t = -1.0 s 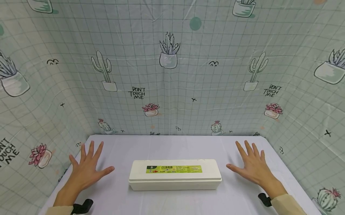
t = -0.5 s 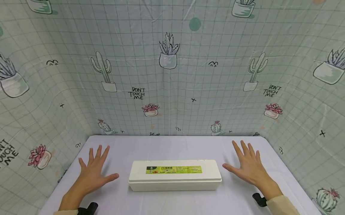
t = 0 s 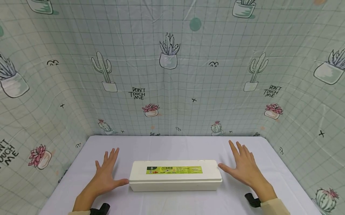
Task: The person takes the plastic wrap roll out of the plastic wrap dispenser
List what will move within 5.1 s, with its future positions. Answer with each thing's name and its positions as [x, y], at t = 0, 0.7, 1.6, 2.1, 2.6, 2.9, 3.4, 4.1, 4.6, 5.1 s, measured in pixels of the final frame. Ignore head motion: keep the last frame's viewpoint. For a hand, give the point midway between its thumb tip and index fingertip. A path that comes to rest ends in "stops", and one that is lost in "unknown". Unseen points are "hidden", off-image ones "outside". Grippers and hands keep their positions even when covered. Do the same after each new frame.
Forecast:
left hand: [127, 162] [134, 166] [142, 167] [142, 169] [143, 172] stops
right hand: [225, 151] [218, 152] [207, 159] [202, 164] [199, 168] [198, 169] stops

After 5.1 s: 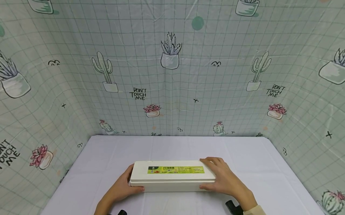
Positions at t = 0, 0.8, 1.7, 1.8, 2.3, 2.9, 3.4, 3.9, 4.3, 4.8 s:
white dispenser lid with green label: [176, 171] [176, 170] [176, 170] [177, 169] [180, 166] [183, 163] [186, 161] [188, 159] [189, 158] [192, 157]
right hand: [200, 172] [201, 172] [201, 171] [201, 170] [204, 167] [208, 165] [210, 163] [212, 162] stops

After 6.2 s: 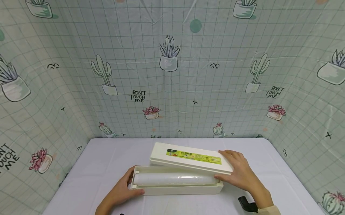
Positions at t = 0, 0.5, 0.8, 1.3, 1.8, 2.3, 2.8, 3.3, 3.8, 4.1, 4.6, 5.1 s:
white dispenser lid with green label: [194, 158] [195, 157] [197, 156] [200, 154] [204, 153] [209, 151] [216, 149] [220, 149] [225, 148] [227, 148] [231, 147] [234, 148]
right hand: [217, 163] [218, 162] [219, 162] [222, 161] [226, 160] [230, 159] [237, 157] [241, 158] [245, 158] [247, 157] [251, 158] [254, 158]

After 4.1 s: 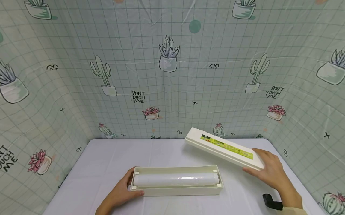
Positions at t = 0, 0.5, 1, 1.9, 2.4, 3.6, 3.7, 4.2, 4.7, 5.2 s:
white dispenser lid with green label: [227, 148] [231, 148] [234, 148] [243, 150] [249, 151] [258, 151] [259, 151] [261, 153] [262, 154] [263, 155]
right hand: [247, 158] [252, 158] [254, 159] [264, 162] [270, 163] [280, 164] [280, 165] [282, 166] [283, 167] [284, 170]

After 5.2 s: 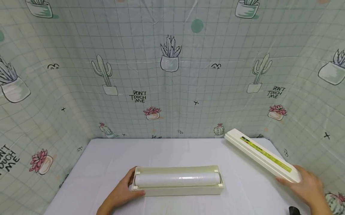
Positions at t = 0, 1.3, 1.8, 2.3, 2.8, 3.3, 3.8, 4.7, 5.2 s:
right hand: [285, 169] [287, 171] [287, 171] [285, 173] [285, 174] [284, 176] [284, 177] [286, 168] [283, 161]

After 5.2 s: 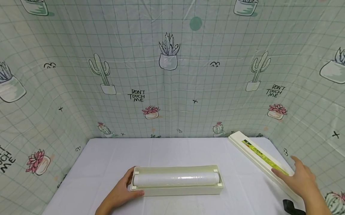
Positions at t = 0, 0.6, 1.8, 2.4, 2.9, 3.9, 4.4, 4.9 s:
right hand: [283, 160] [281, 158] [278, 156] [269, 154] [264, 153] [235, 153] [225, 156] [216, 160]

